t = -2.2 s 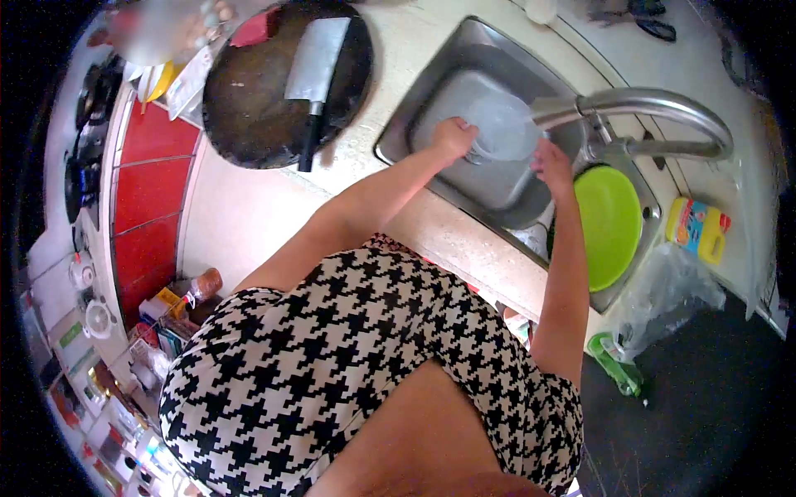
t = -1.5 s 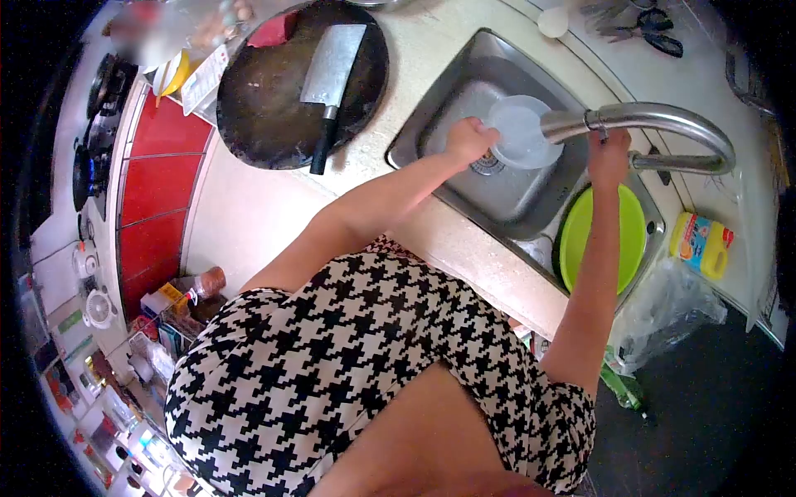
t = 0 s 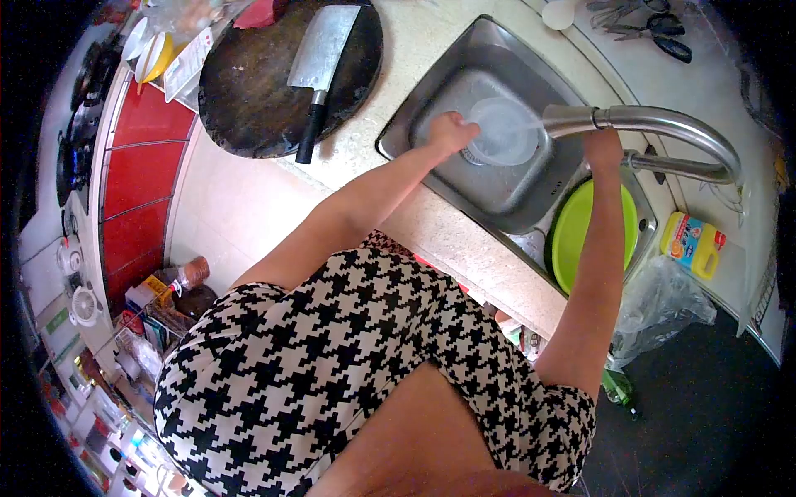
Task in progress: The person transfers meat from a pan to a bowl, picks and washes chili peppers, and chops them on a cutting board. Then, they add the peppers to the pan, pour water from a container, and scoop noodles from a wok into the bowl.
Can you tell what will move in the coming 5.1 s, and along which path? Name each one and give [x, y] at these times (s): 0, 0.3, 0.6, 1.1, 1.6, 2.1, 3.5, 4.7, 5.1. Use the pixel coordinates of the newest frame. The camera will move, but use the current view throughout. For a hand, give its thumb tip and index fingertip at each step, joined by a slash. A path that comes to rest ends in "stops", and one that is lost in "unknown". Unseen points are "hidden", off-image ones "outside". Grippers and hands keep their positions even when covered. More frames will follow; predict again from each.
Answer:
translucent plastic jug: [502, 132] [508, 130] [513, 128] [554, 182] [556, 258] [503, 171] [335, 8] [253, 0] [265, 15]
metal faucet lever: [602, 137] [606, 133] [609, 132] [635, 211] hidden hidden hidden hidden hidden
left hand: [476, 129]/[464, 130] [478, 124]/[468, 128] [479, 120]/[473, 122] [520, 168]/[515, 163] [522, 235]/[517, 229] [462, 145]/[462, 139] [290, 12]/[298, 11] [215, 15]/[220, 15] [223, 29]/[232, 26]
right hand: [587, 130]/[595, 125] [590, 125]/[597, 122] [594, 120]/[598, 120] [632, 204]/[645, 206] [594, 282]/[589, 277] [526, 254]/[520, 254] outside outside outside

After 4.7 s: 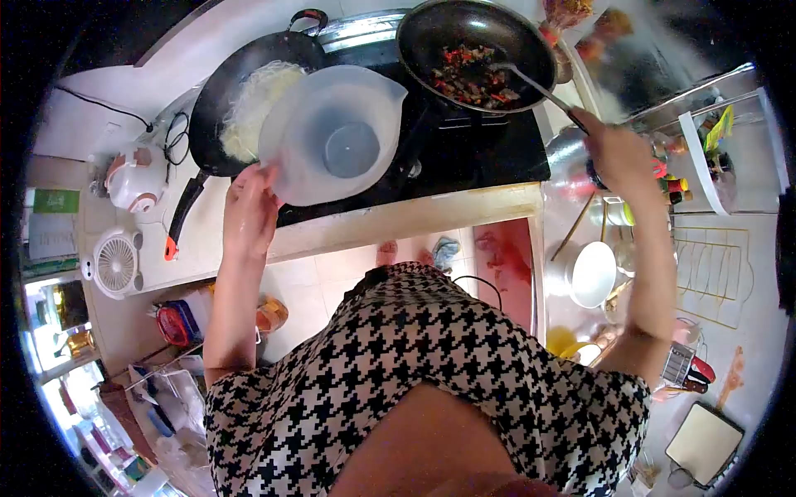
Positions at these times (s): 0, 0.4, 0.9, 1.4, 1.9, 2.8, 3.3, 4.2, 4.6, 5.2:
translucent plastic jug: [331, 135] [363, 196] [424, 223] [433, 212] [404, 128] [440, 76] [427, 64] [434, 62] [424, 56] [418, 58]
metal spatula with black handle: [539, 87] [502, 84] [472, 101] [431, 67] [520, 88] [556, 101] stops
silver stove knob: [413, 168] [413, 168] [413, 168] [413, 168] [413, 168] [461, 199] [461, 196] stops
left hand: [267, 165]/[276, 160] [294, 216]/[306, 202] [375, 228]/[380, 219] [388, 219]/[386, 211] [338, 135]/[343, 137] [407, 54]/[398, 58] [387, 41]/[385, 46] [399, 38]/[386, 48] [389, 33]/[371, 41] [381, 37]/[366, 44]
right hand: [595, 142]/[580, 111] [540, 118]/[530, 94] [536, 131]/[517, 105] [470, 97]/[462, 77] [551, 134]/[552, 115] [446, 199]/[446, 197] [449, 197]/[449, 197] [452, 189]/[450, 186] [452, 189]/[450, 185] [452, 194]/[450, 192]

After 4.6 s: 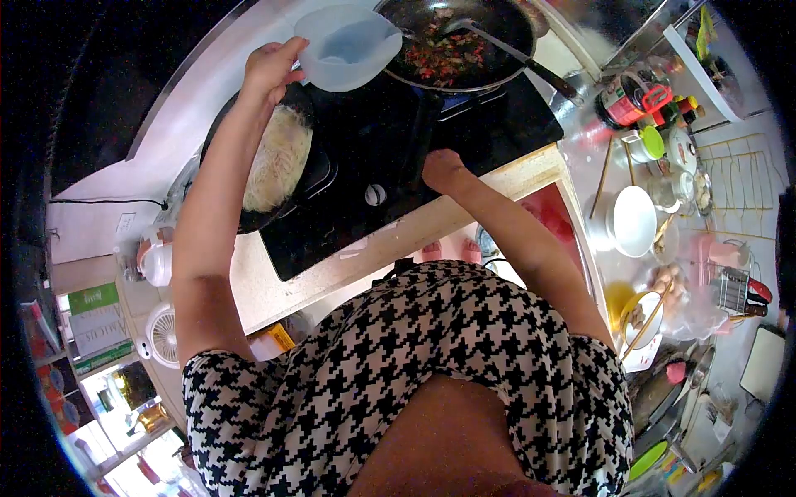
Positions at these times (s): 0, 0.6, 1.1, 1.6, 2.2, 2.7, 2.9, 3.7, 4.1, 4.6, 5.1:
translucent plastic jug: [347, 47] [343, 51] [340, 43] [336, 37] [336, 31] [342, 23] [349, 19] [361, 1] outside [293, 25] [117, 200]
metal spatula with black handle: [509, 48] [509, 48] [509, 48] [509, 48] [509, 48] [509, 48] [509, 48] [509, 48] [509, 48] [509, 48] [469, 51]
silver stove knob: [433, 164] [433, 170] [430, 169] [426, 166] [423, 164] [425, 162] [425, 163] [420, 163] [417, 160] [390, 174] [390, 174]
left hand: [303, 39]/[294, 52] [299, 45]/[291, 56] [299, 40]/[282, 44] [298, 30]/[272, 34] [297, 20]/[268, 25] [312, 13]/[290, 16] [314, 7]/[289, 3] outside outside [241, 39]/[225, 38] [103, 276]/[112, 254]
right hand: [427, 171]/[425, 168] [429, 176]/[428, 175] [427, 178]/[429, 178] [417, 171]/[420, 173] [416, 171]/[416, 168] [416, 167]/[417, 164] [418, 169]/[416, 165] [416, 168]/[415, 165] [413, 165]/[410, 161] [404, 180]/[411, 170] [520, 88]/[522, 73]

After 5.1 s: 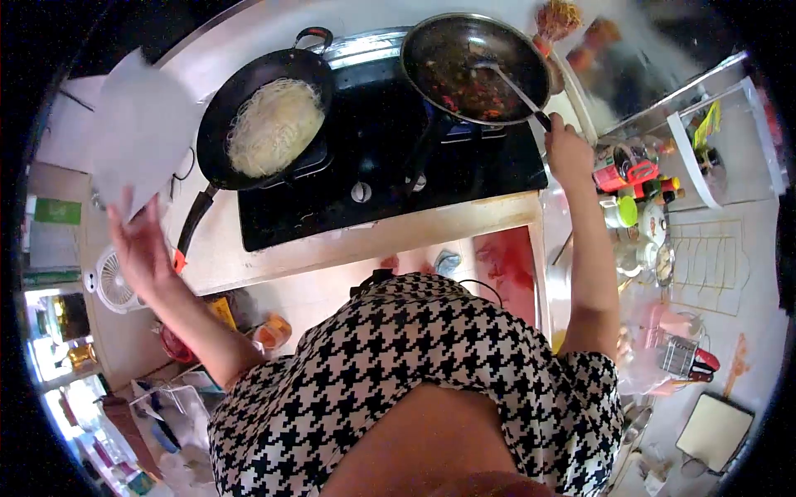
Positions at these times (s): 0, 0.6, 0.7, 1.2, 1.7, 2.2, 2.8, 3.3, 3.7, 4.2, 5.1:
translucent plastic jug: [141, 130] [148, 276] [131, 297] [170, 224] [461, 89] stops
metal spatula with black handle: [517, 91] [549, 95] [524, 101] [548, 144] [658, 272] stops
large white bowl: [627, 255] [627, 255] [627, 255] [627, 255] [627, 255] [627, 255] [627, 255] [410, 149] [345, 233] [452, 216] [447, 213]
pair of long wooden chopsticks: [625, 347] [625, 347] [625, 347] [625, 347] [625, 347] [625, 347] [558, 211] [563, 236] [494, 180] [657, 113] [601, 138]
portion of pale noodles: [275, 127] [275, 127] [275, 127] [275, 127] [275, 127] [275, 127] [275, 127] [275, 127] [275, 127] [275, 127] [534, 139]
left hand: [109, 212]/[122, 189] [141, 280]/[147, 270] [142, 288]/[147, 280] [182, 239]/[185, 242] [222, 303]/[222, 317] [376, 256]/[370, 255] [444, 154]/[440, 157] [378, 185]/[385, 158] [298, 256]/[320, 230] [332, 230]/[336, 193] [324, 227]/[326, 194]
right hand: [553, 136]/[558, 123] [573, 142]/[579, 129] [553, 150]/[561, 131] [585, 184]/[593, 177] [589, 221]/[588, 222] [632, 248]/[630, 249] [550, 219]/[547, 208] [624, 240]/[607, 230] [623, 180]/[607, 158] [611, 65]/[605, 68] [585, 105]/[580, 110]

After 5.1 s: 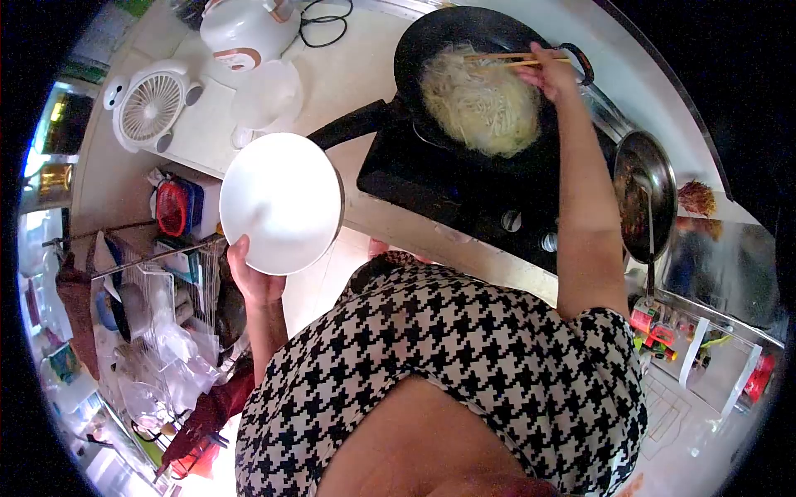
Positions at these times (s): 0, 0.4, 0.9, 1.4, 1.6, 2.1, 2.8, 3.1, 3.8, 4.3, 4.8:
large white bowl: [281, 203] [293, 190] [298, 189] [305, 190] [306, 190] [321, 183] [354, 178] [344, 177] [354, 175] [345, 181] [350, 180]
pair of long wooden chopsticks: [512, 60] [479, 68] [521, 62] [528, 81] [528, 78] [508, 79] [488, 74] [495, 79] [494, 53] [484, 80] [502, 44]
portion of pale noodles: [476, 97] [452, 100] [466, 86] [476, 102] [482, 100] [467, 94] [444, 99] [450, 100] [436, 77] [428, 95] [422, 68]
left hand: [242, 238]/[255, 207] [254, 220]/[267, 194] [264, 215]/[276, 192] [270, 215]/[282, 194] [269, 216]/[282, 193] [276, 206]/[290, 183] [296, 185]/[315, 168] [292, 190]/[306, 172] [298, 186]/[314, 169] [293, 195]/[307, 175] [295, 193]/[304, 177]
right hand: [531, 46]/[529, 53] [510, 64]/[502, 68] [547, 64]/[539, 67] [548, 66]/[546, 74] [547, 68]/[547, 73] [534, 81]/[530, 85] [518, 67]/[516, 71] [526, 73]/[523, 78] [528, 58]/[520, 60] [513, 73]/[509, 77] [528, 47]/[522, 49]

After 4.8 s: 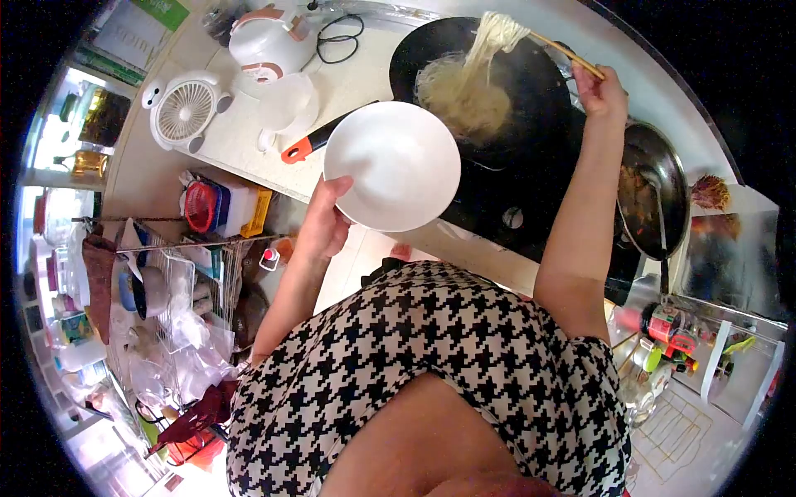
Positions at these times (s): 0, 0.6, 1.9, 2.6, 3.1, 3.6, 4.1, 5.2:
large white bowl: [392, 165] [441, 109] [432, 105] [381, 131] [376, 134] [404, 135] [404, 141] [396, 84]
pair of long wooden chopsticks: [572, 55] outside [590, 0] [564, 40] [596, 65] [596, 79] [553, 59] [550, 35]
portion of pale noodles: [481, 61] outside [437, 112] [389, 134] [394, 134] [423, 137] [417, 143] [397, 92]
left hand: [346, 177]/[352, 158] [408, 112]/[420, 117] [383, 109]/[407, 106] [337, 152]/[357, 137] [321, 166]/[341, 143] [346, 166]/[362, 138] [343, 170]/[364, 146] [360, 92]/[381, 91]
right hand: [597, 64]/[591, 65] [644, 10]/[638, 8] [627, 18]/[613, 15] [607, 35]/[602, 41] [621, 55]/[617, 63] [620, 80]/[621, 84] [590, 79]/[579, 77] [620, 27]/[613, 38]

